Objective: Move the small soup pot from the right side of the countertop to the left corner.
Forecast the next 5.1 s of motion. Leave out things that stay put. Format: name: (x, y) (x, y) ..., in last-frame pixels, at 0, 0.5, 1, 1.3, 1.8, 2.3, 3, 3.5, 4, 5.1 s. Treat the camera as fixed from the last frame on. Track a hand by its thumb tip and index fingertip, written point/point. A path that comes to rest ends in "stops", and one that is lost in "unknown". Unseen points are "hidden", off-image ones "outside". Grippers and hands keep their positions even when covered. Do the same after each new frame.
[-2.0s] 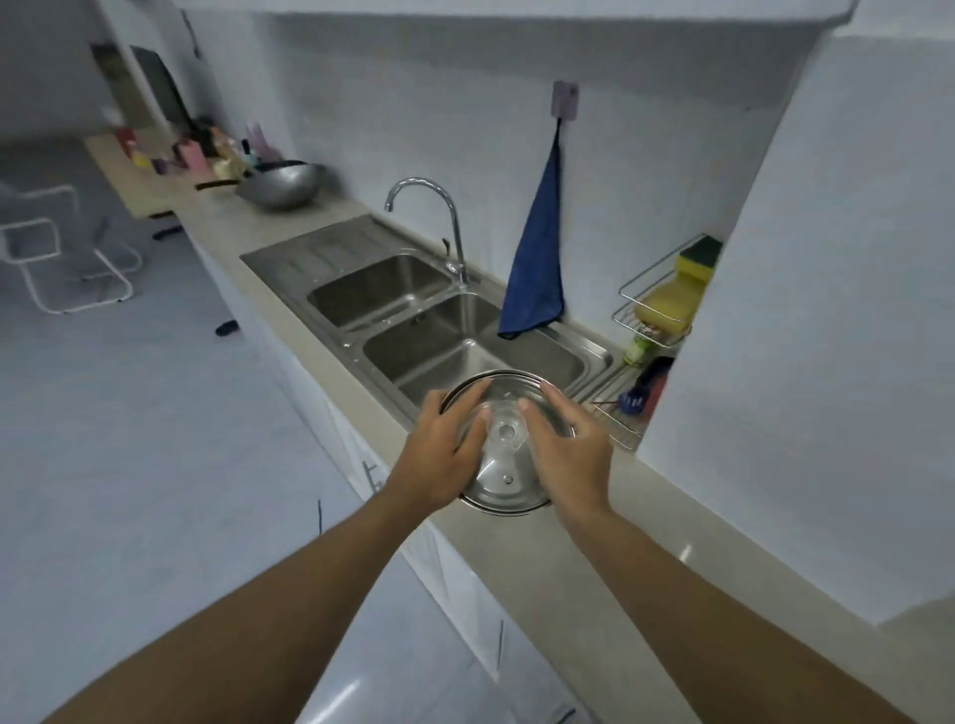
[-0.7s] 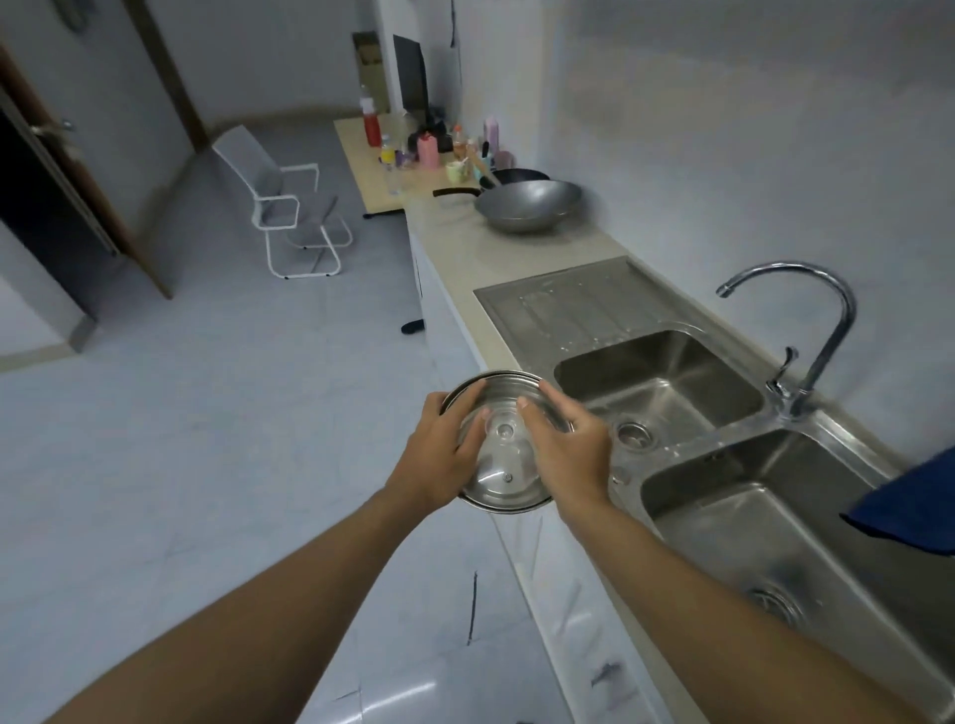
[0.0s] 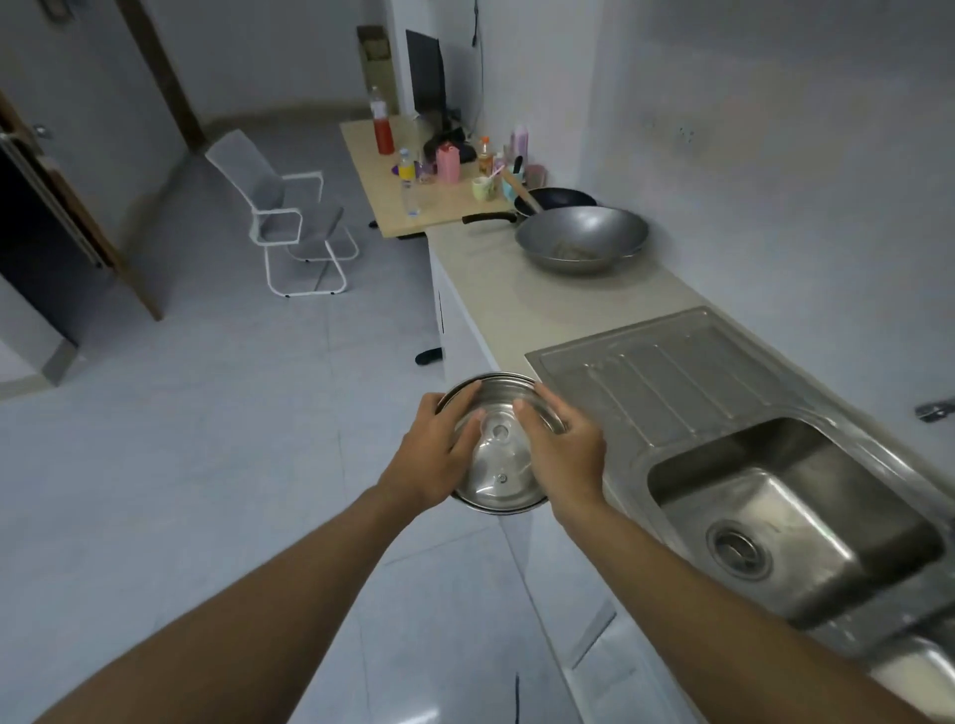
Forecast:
small steel soup pot with black handle: (500, 443) (458, 342) (450, 270) (446, 251) (454, 229) (473, 228) (486, 233) (502, 220) stops
left hand: (477, 413)/(481, 378) (441, 315)/(448, 295) (435, 247)/(441, 232) (433, 229)/(438, 220) (447, 210)/(455, 204) (468, 210)/(475, 209) (483, 222)/(497, 210) (500, 206)/(512, 197) (505, 202)/(518, 201) (523, 195)/(538, 195)
right hand: (519, 402)/(534, 382) (473, 307)/(486, 296) (463, 242)/(471, 235) (458, 228)/(464, 222) (469, 211)/(474, 206) (486, 213)/(490, 211) (494, 227)/(511, 220) (516, 212)/(531, 211) (521, 209)/(536, 209) (531, 199)/(551, 203)

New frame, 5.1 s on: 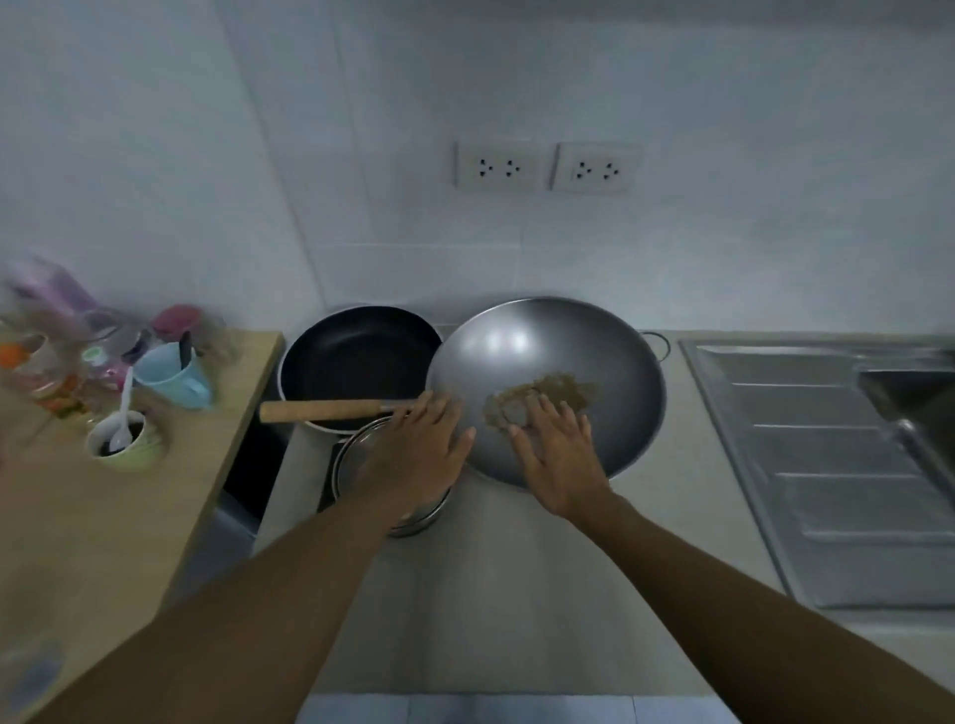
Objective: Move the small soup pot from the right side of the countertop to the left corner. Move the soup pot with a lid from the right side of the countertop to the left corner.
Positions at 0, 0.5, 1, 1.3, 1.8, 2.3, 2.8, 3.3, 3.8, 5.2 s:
left hand: (467, 427)/(458, 396) (752, 472)/(732, 427) outside outside outside outside outside outside outside outside
right hand: (516, 426)/(529, 395) (822, 499)/(820, 467) outside outside outside outside outside outside outside outside

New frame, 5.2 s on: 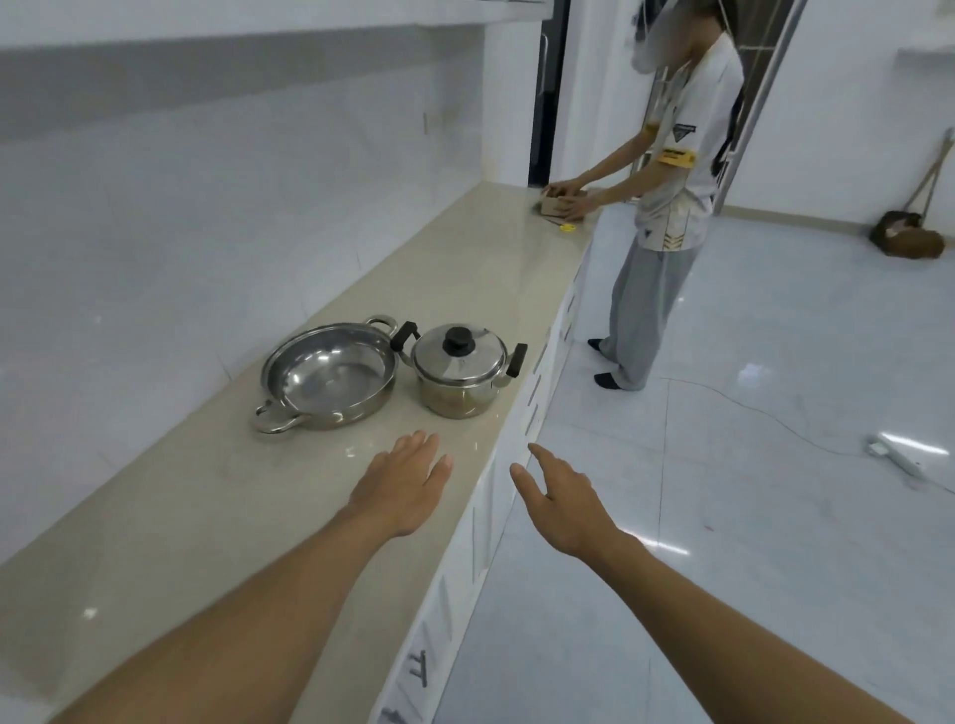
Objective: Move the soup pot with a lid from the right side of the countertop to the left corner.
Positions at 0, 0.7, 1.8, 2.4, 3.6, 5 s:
steel soup pot with black-knobbed lid: (458, 369) (458, 369) (471, 366) (418, 511) hidden hidden
left hand: (445, 455)/(436, 432) (455, 362)/(445, 356) (443, 384)/(416, 368) (383, 580)/(323, 576) unknown
right hand: (517, 465)/(532, 442) (498, 361)/(521, 341) (502, 327)/(483, 313) (438, 432)/(405, 424) unknown

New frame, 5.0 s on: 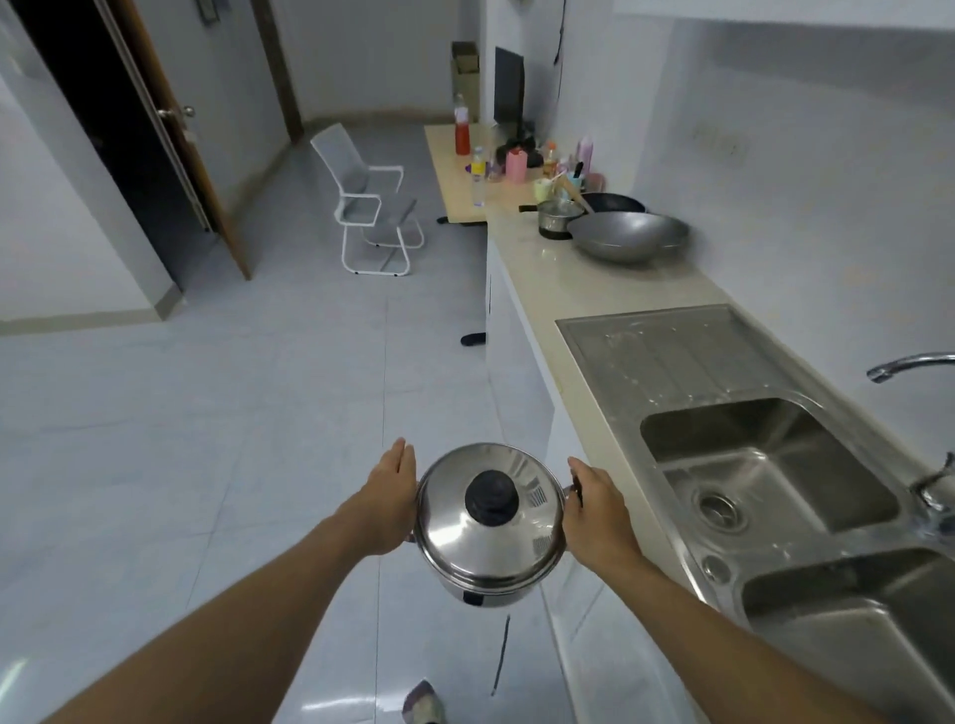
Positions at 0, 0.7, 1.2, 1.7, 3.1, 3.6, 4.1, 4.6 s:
steel soup pot with black-knobbed lid: (489, 519) (471, 354) (479, 283) (493, 252) (535, 223) stops
left hand: (415, 503)/(402, 438) (418, 334)/(419, 298) (436, 274)/(436, 245) (463, 238)/(467, 219) (538, 208)/(544, 199) (545, 203)/(554, 195) (546, 204)/(557, 195) (556, 199)/(571, 195)
right hand: (570, 487)/(571, 458) (532, 337)/(539, 324) (528, 268)/(532, 259) (535, 248)/(544, 242) (558, 222)/(582, 228) (561, 218)/(583, 228) (562, 216)/(584, 226) (568, 204)/(591, 219)

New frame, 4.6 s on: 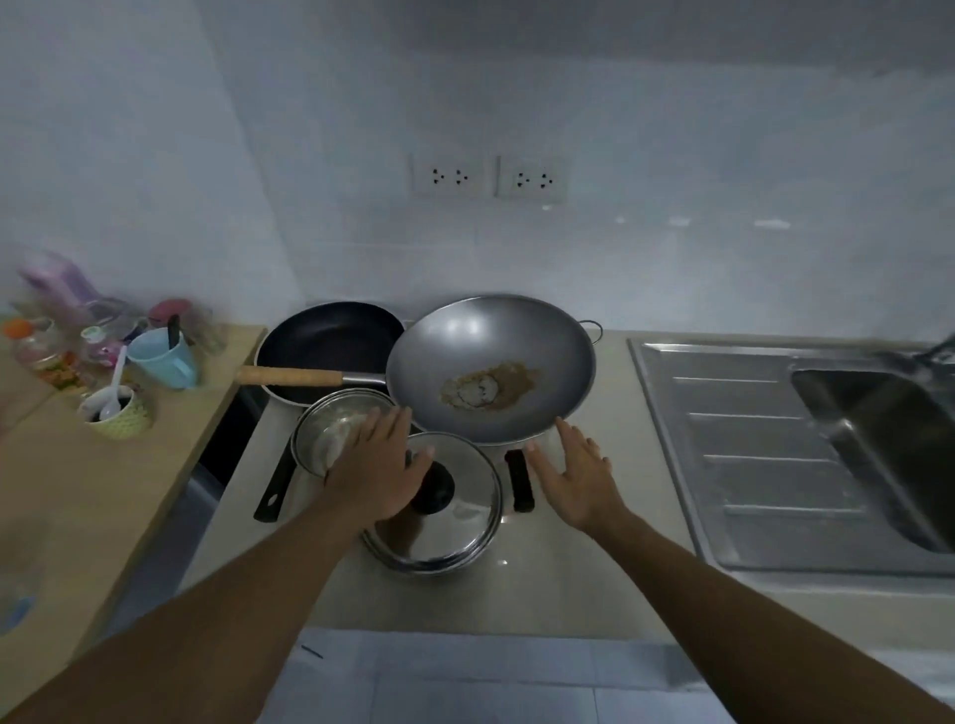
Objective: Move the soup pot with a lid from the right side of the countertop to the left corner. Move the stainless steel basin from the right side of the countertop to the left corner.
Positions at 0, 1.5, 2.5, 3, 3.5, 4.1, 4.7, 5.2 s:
left hand: (426, 444)/(405, 404) outside outside outside outside outside outside outside
right hand: (531, 440)/(557, 414) outside outside outside outside outside outside outside

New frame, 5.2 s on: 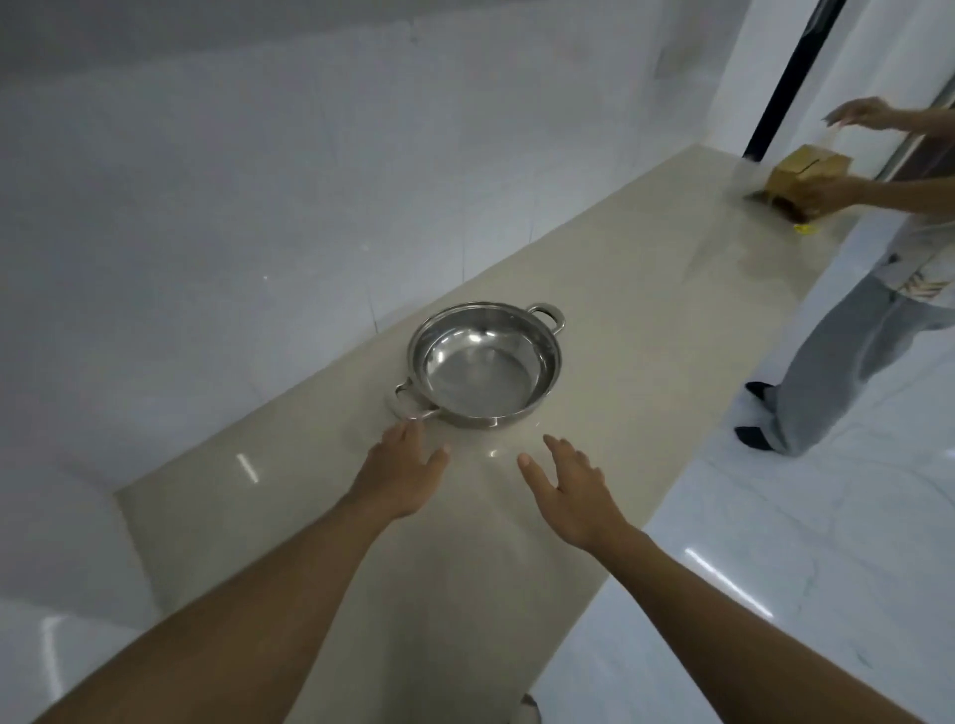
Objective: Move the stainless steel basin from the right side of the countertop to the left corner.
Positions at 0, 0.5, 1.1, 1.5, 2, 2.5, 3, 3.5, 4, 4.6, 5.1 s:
stainless steel basin with two handles: (483, 364) (483, 364) (473, 423) (469, 429) (464, 487) outside outside hidden hidden hidden hidden
left hand: (444, 448)/(419, 424) (463, 410)/(453, 414) (428, 464)/(421, 472) (409, 447)/(370, 413) (392, 513)/(358, 480) outside unknown
right hand: (524, 456)/(546, 435) (529, 406)/(545, 381) (537, 415)/(551, 383) (535, 412)/(535, 361) (529, 448)/(517, 416) (380, 655)/(347, 603) outside unknown

